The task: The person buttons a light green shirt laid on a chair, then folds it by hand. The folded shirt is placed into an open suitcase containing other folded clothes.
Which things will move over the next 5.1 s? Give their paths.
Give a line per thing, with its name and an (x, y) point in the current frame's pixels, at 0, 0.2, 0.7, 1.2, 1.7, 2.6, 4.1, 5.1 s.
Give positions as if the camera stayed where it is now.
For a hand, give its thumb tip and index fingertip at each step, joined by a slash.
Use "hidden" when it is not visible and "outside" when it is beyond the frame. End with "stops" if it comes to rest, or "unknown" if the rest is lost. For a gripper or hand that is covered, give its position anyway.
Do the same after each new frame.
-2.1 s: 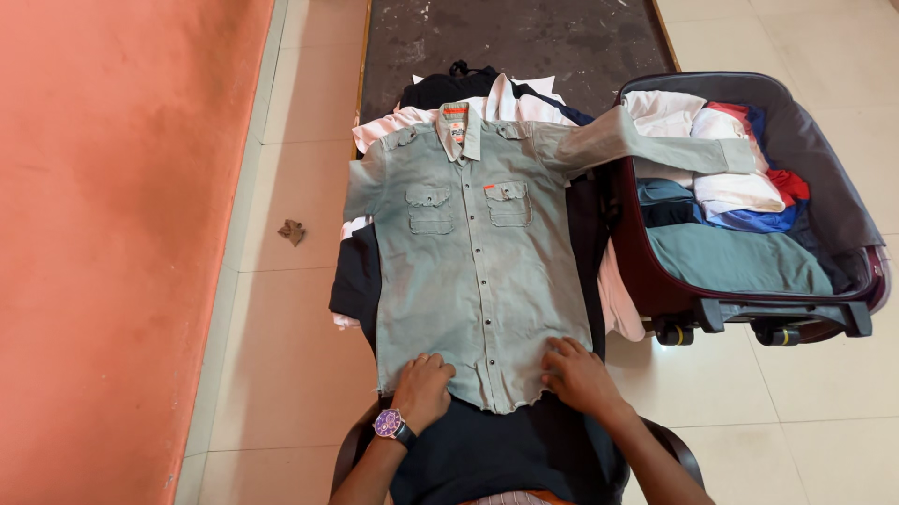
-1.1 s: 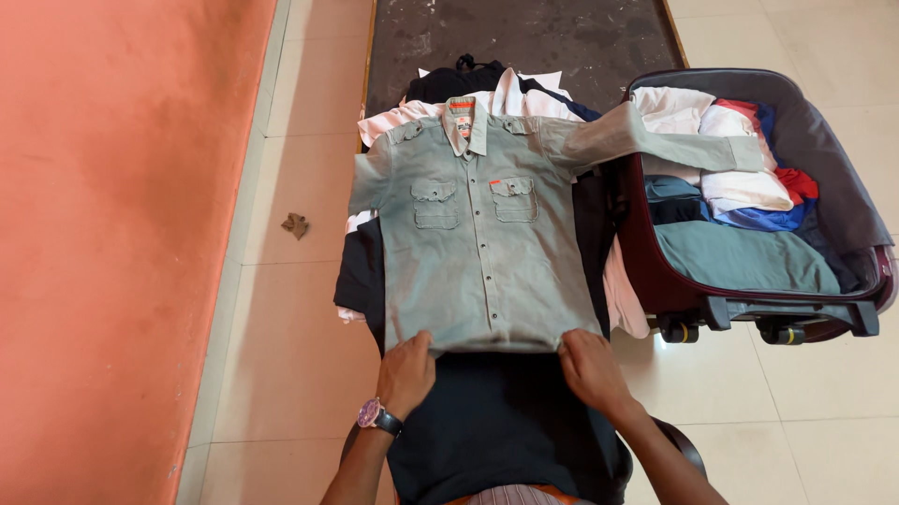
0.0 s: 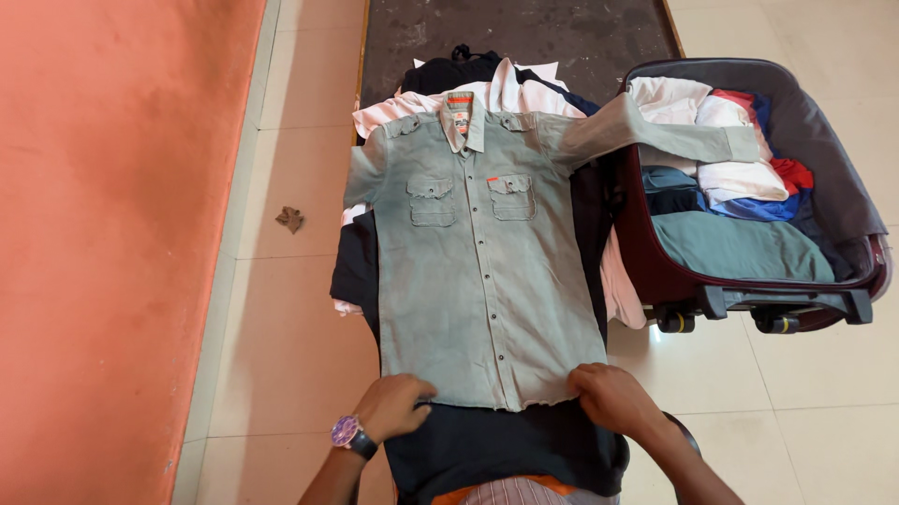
left hand: (425, 411)/(429, 397) (463, 382)/(464, 362) (488, 369)/(488, 351) (507, 382)/(486, 375) (501, 361)/(487, 359) (493, 364)/(490, 355) (499, 352)/(492, 349) (499, 354)/(489, 356)
right hand: (585, 395)/(575, 390) (543, 394)/(541, 380) (531, 392)/(526, 392) (532, 393)/(523, 391) (530, 390)/(519, 377) (510, 370)/(514, 362) (494, 346)/(513, 350) (497, 344)/(511, 349)

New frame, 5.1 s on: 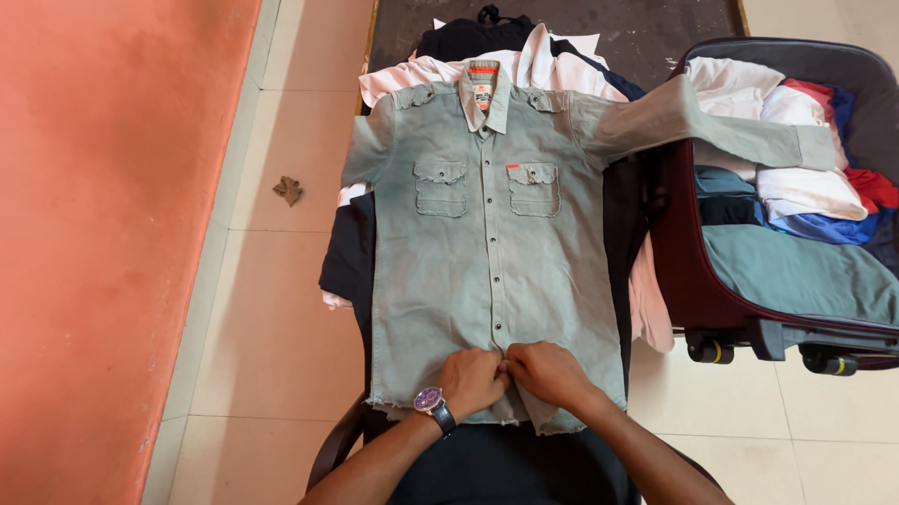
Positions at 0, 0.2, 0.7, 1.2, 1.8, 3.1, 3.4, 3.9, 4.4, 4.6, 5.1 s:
left hand: (505, 373)/(493, 373) (507, 373)/(489, 379) (504, 375)/(496, 378) (504, 375)/(494, 380) (502, 379)/(496, 383) (499, 359)/(488, 346) (491, 362)/(502, 324) (491, 354)/(493, 344) (511, 355)/(503, 348) (512, 353)/(503, 350) (507, 345)/(500, 337)
right hand: (503, 362)/(519, 368) (504, 362)/(518, 369) (502, 362)/(517, 369) (501, 363)/(518, 371) (500, 366)/(520, 375) (517, 373)/(522, 377) (518, 369)/(528, 368) (526, 346)/(519, 338) (517, 342)/(521, 333) (523, 337)/(526, 338) (515, 339)/(523, 333)

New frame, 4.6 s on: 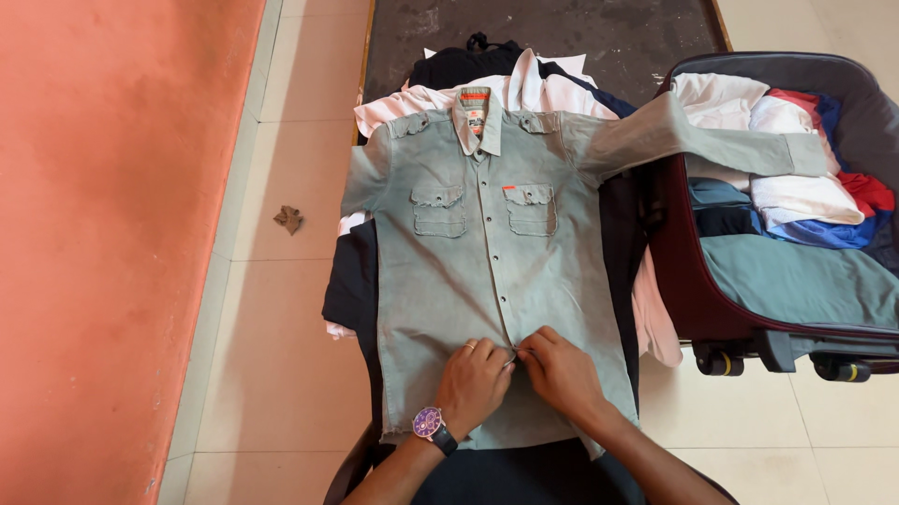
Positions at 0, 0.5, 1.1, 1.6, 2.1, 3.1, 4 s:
left hand: (511, 366)/(502, 364) (507, 359)/(499, 351) stops

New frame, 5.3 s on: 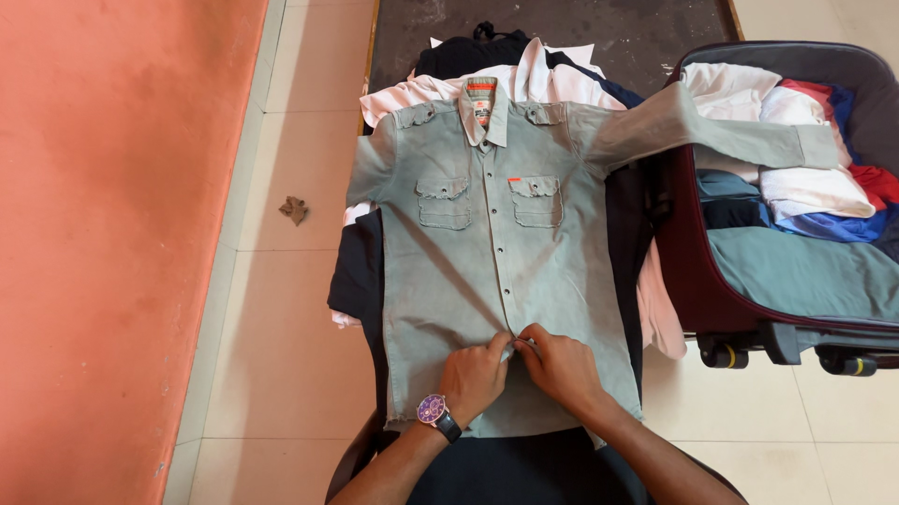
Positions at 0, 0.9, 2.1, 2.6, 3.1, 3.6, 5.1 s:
left hand: (504, 357)/(506, 338) (508, 356)/(510, 335) (506, 356)/(514, 336) (508, 353)/(514, 333) (507, 353)/(511, 338) (496, 343)/(498, 334) (508, 350)/(493, 362)
right hand: (517, 343)/(527, 340) (520, 338)/(521, 334) (521, 338)/(524, 334) (524, 336)/(520, 335) (532, 335)/(527, 338) (549, 323)/(549, 323) (541, 340)/(559, 350)

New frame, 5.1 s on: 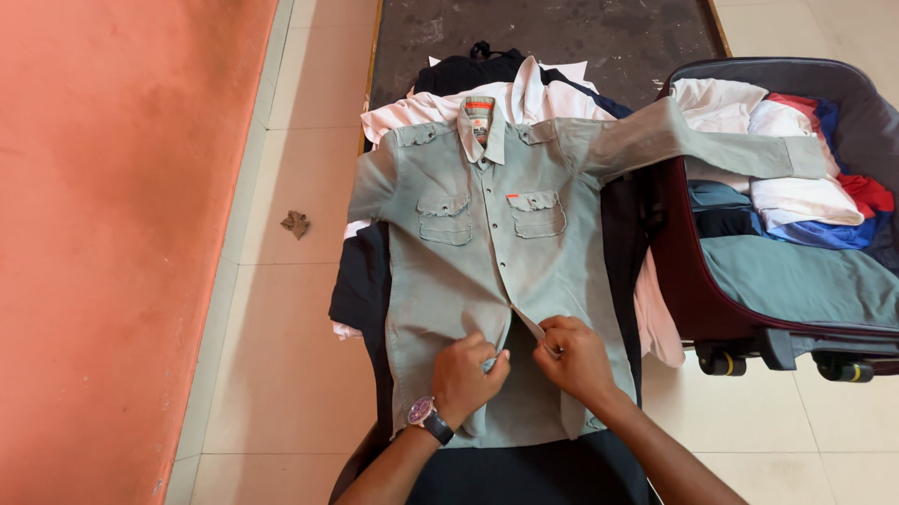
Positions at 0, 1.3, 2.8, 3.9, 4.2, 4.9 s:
light green button-up shirt: (500, 265) (489, 283) (493, 287) stops
left hand: (507, 353)/(493, 365) (493, 350)/(482, 347) (510, 360)/(501, 354) (507, 359)/(501, 355) (507, 359)/(501, 354) (500, 350)/(494, 341)
right hand: (540, 343)/(557, 352) (508, 367)/(509, 361) (512, 352)/(515, 356) (509, 354)/(512, 355) (509, 354)/(512, 354) (516, 347)/(516, 350)

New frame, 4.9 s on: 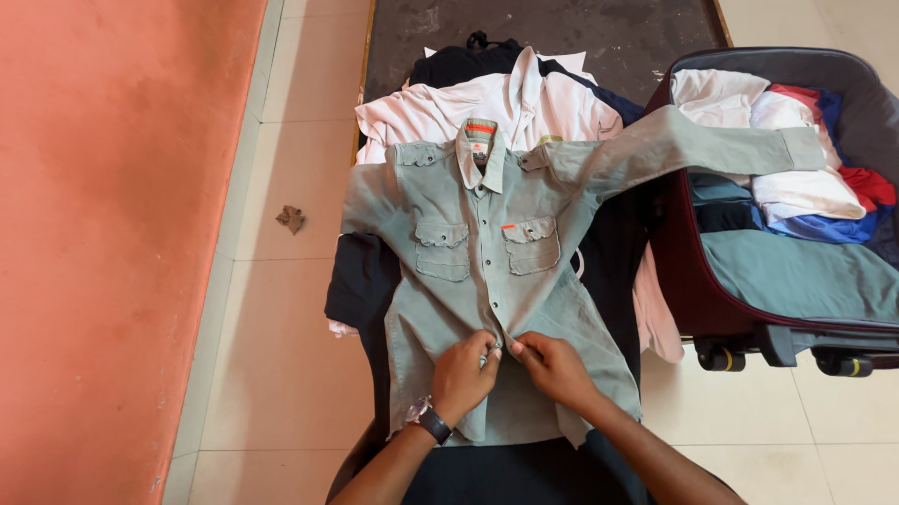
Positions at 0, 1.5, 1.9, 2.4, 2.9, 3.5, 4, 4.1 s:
left hand: (499, 351)/(492, 342) (474, 385)/(481, 356) (464, 394)/(484, 359) (459, 399)/(472, 374) (483, 376)/(484, 356) (479, 370)/(482, 358) (480, 360)/(484, 346) (472, 360)/(482, 345)
right hand: (514, 347)/(515, 350) (538, 389)/(512, 343) (550, 402)/(521, 376) (572, 422)/(538, 415) (529, 389)/(524, 371) (514, 385)/(502, 364) (525, 356)/(517, 346) (529, 354)/(520, 339)

